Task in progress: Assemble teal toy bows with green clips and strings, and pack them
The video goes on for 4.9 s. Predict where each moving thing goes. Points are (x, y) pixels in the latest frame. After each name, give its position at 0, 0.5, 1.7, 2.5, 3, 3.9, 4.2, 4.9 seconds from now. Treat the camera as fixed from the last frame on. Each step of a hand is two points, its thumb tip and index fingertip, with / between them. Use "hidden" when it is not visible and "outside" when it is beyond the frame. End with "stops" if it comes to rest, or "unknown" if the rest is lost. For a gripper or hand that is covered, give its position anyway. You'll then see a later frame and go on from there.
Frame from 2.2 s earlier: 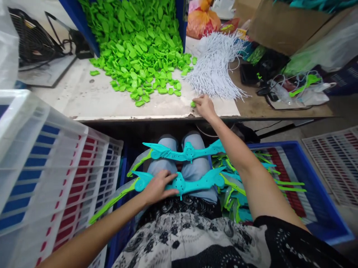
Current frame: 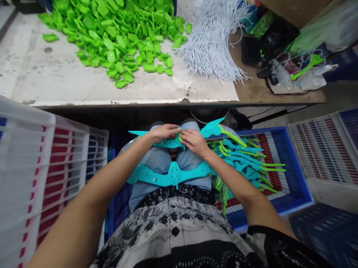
small green clip: hidden hidden (162, 90) (180, 136) (182, 141) (181, 143) (176, 132) hidden
left hand: (183, 130)/(183, 131) (182, 134)/(180, 130) (179, 134)/(175, 134) (180, 136)/(179, 136) (183, 140)/(182, 131) (175, 138)/(173, 126) (126, 147)/(125, 137) (181, 162)/(180, 157)
right hand: (181, 141)/(178, 137) (179, 141)/(177, 127) (161, 93)/(157, 89) (178, 140)/(179, 132) (180, 146)/(178, 123) (180, 144)/(177, 128) (181, 139)/(175, 135) (151, 69)/(150, 69)

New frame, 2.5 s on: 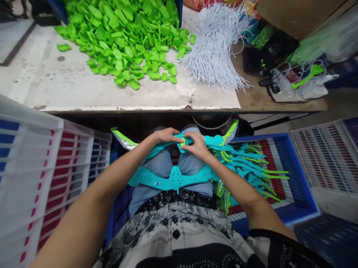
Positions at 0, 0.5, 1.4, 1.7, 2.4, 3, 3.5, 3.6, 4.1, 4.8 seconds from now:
teal toy bow with green limbs: (176, 178) (176, 178) (176, 178) (176, 178) (176, 179) (178, 171) stops
small green clip: hidden hidden hidden hidden hidden (174, 102) (179, 172) stops
left hand: (183, 142)/(182, 141) (186, 146)/(184, 137) (178, 144)/(176, 132) (130, 151)/(129, 142) (183, 168)/(183, 163) (183, 162)/(182, 158) (181, 165)/(178, 167) (181, 165)/(178, 167) (182, 171)/(178, 168) (177, 171)/(174, 162)
right hand: (181, 146)/(182, 137) (182, 151)/(181, 129) (183, 150)/(180, 134) (184, 145)/(178, 141) (157, 78)/(156, 77) (173, 106)/(173, 102) (180, 175)/(177, 170) (182, 180)/(178, 176) (177, 178)/(177, 162) (176, 149)/(174, 144)

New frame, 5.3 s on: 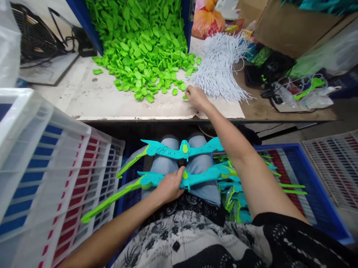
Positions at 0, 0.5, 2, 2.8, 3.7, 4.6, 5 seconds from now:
small green clip: (185, 175) hidden hidden hidden (183, 168) (185, 175) (185, 175)
small green clip: (185, 97) (190, 109) (189, 185) (187, 181) hidden hidden hidden
left hand: (184, 188)/(186, 169) (190, 177)/(186, 177) (192, 180)/(187, 177) (192, 182)/(187, 176) (179, 180)/(189, 172) (175, 158)/(176, 149) (174, 158)/(173, 154)
right hand: (186, 93)/(185, 94) (189, 109)/(188, 107) (185, 189)/(189, 171) (185, 190)/(188, 171) (206, 121)/(201, 119) (231, 88)/(227, 90) (247, 101)/(246, 104)

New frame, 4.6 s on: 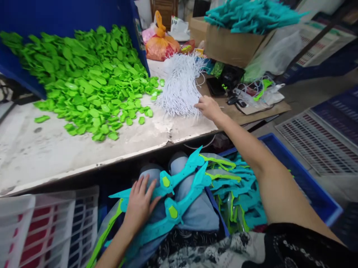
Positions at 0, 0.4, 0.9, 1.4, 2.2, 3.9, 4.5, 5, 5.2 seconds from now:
white string: hidden hidden (221, 132) (225, 128) (221, 128) (190, 221) (186, 227) stops
white string: hidden hidden (230, 134) (239, 135) (236, 133) (256, 190) (253, 172) (236, 174) (235, 173)
left hand: (158, 197)/(157, 185) (158, 196)/(156, 191) (170, 195)/(170, 189) (238, 197)/(236, 198) (240, 186)/(239, 188) outside/(167, 265) (249, 178)/(245, 185) (228, 171)/(226, 173) (227, 170)/(227, 170)
right hand: (197, 105)/(194, 107) (215, 114)/(215, 116) (236, 151)/(237, 149) (257, 190)/(256, 191) (248, 187)/(245, 186) (257, 188)/(255, 187) (251, 175)/(247, 172) (242, 171)/(240, 173) (242, 170)/(239, 172)

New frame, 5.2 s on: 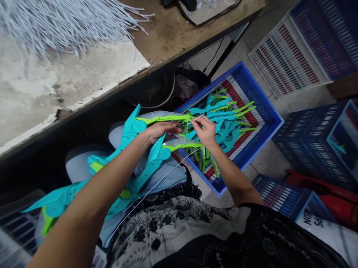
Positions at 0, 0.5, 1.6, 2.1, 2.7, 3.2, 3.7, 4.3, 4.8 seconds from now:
teal toy bow with green limbs: (98, 167) (98, 167) (97, 167) (100, 171) (93, 155) (100, 160) (98, 165) (90, 176) outside
white string: (187, 125) (186, 122) (157, 133) (9, 265) outside outside outside outside outside
left hand: (178, 125)/(181, 125) (180, 122)/(185, 123) (135, 147)/(132, 150) outside outside/(6, 235) outside outside outside outside
right hand: (193, 120)/(191, 124) (189, 118)/(187, 121) (184, 125)/(188, 110) (170, 124)/(168, 116) (86, 168)/(63, 169) (95, 169)/(78, 167) (96, 169)/(78, 168) (81, 180)/(70, 173) outside

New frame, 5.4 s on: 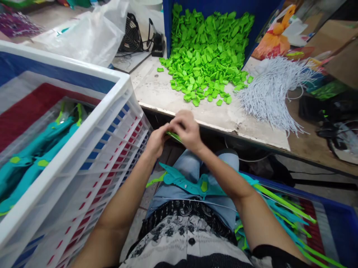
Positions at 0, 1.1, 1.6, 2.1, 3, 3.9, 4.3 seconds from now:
teal toy bow with green limbs: (215, 162) (224, 166) (222, 166) (223, 168) (221, 172) stops
teal toy bow with green limbs: (204, 187) (204, 187) (204, 187) (204, 187) (208, 202) (216, 213) (214, 213)
white string: (199, 202) (199, 202) (199, 202) (199, 202) (198, 215) (192, 211) (192, 210)
white string: hidden (219, 172) (217, 175) (170, 155) (183, 171) hidden hidden
left hand: (172, 127)/(174, 129) (165, 128)/(164, 130) (172, 133)/(169, 133) (163, 150)/(164, 147) (168, 210)/(163, 222) (147, 168)/(147, 167) (148, 163)/(149, 163)
right hand: (179, 114)/(179, 118) (167, 130)/(163, 127) (172, 130)/(170, 133) (170, 141)/(169, 144) (157, 181)/(154, 175) (169, 179)/(162, 169) (168, 179)/(162, 169)

